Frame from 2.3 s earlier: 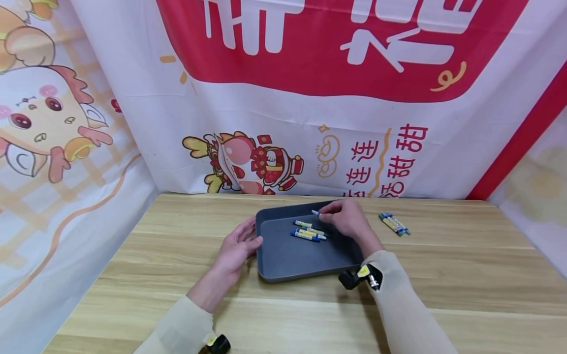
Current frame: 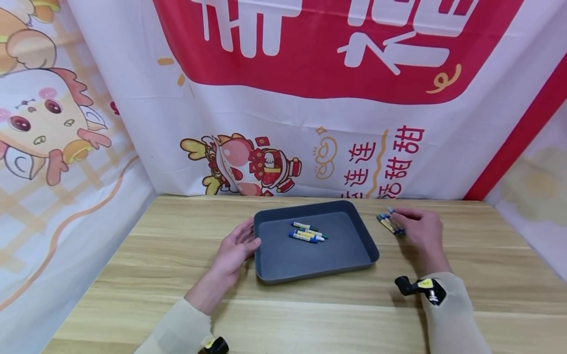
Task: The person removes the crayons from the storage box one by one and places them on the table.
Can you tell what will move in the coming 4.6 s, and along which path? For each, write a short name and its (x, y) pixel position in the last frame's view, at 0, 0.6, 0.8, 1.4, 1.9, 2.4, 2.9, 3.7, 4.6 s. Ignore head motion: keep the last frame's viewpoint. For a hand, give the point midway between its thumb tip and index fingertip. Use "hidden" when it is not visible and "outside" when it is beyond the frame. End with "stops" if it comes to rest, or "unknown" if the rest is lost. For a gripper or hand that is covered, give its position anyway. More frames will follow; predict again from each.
light blue crayon: (393, 212) (396, 221) (396, 223) stops
right hand: (388, 210) (394, 215) (394, 216) (394, 217) (394, 217) (393, 216) (383, 207) (352, 202) (319, 202)

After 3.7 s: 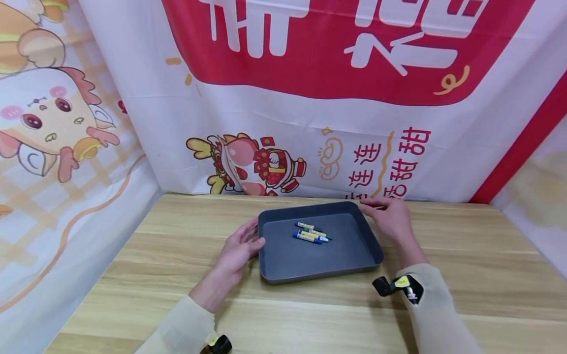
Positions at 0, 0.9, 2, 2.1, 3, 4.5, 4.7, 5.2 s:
dark blue crayon: (304, 225) (304, 225) (304, 225) (304, 225) (306, 227) (330, 216) (337, 215) (354, 213)
right hand: (357, 203) (324, 202) (304, 222) (304, 222) (304, 225) (328, 215) (335, 213) (351, 211)

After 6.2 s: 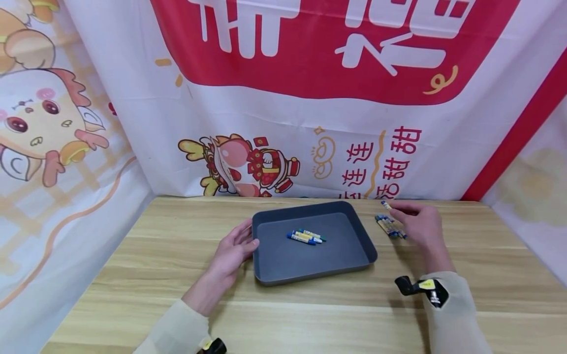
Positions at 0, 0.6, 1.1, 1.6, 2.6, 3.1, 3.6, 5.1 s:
dark blue crayon: (389, 206) (400, 217) (401, 224) stops
right hand: (385, 205) (398, 215) (397, 220) (397, 222) (396, 218) (387, 211) (370, 204) (329, 211)

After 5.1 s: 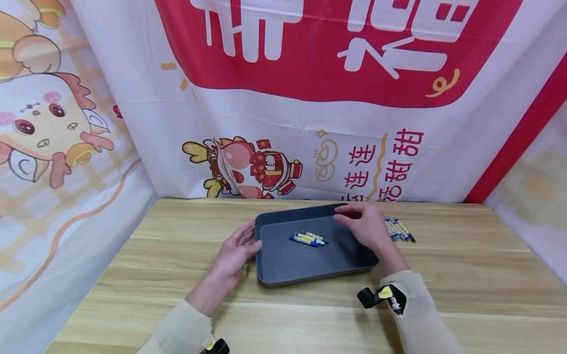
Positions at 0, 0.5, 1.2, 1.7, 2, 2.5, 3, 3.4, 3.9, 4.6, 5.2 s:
green crayon: (315, 237) (315, 237) (315, 237) (314, 236) (313, 235) (312, 236) (312, 235) (317, 227) (336, 210) (366, 206) (385, 208)
right hand: (331, 212) (320, 217) (311, 225) (307, 230) (306, 232) (305, 234) (307, 233) (313, 225) (333, 211) (363, 205) (381, 207)

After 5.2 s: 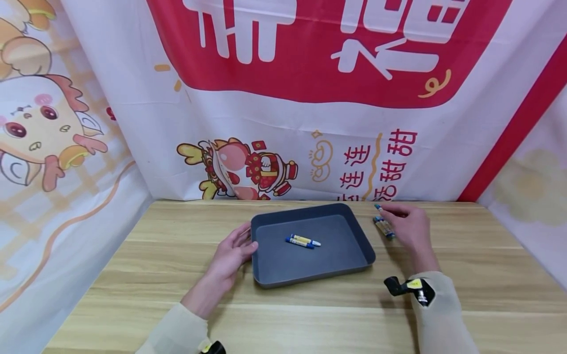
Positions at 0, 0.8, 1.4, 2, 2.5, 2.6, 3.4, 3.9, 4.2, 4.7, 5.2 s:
green crayon: (380, 207) (401, 218) (402, 224) (403, 227) (405, 231) stops
right hand: (376, 206) (398, 215) (397, 220) (398, 219) (397, 213) (395, 213) (370, 206) (350, 206) (342, 209) (334, 211) (323, 212)

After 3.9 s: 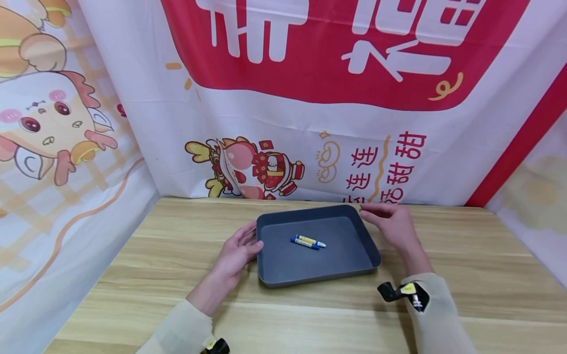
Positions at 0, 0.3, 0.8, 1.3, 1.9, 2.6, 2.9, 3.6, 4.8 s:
white-tipped crayon: (311, 241) (311, 241) (311, 241) (311, 241) (311, 241) (310, 240) (309, 240) (308, 240) (326, 223)
right hand: (356, 208) (349, 210) (340, 212) (329, 213) (310, 220) (303, 233) (301, 235) (300, 238) (321, 221)

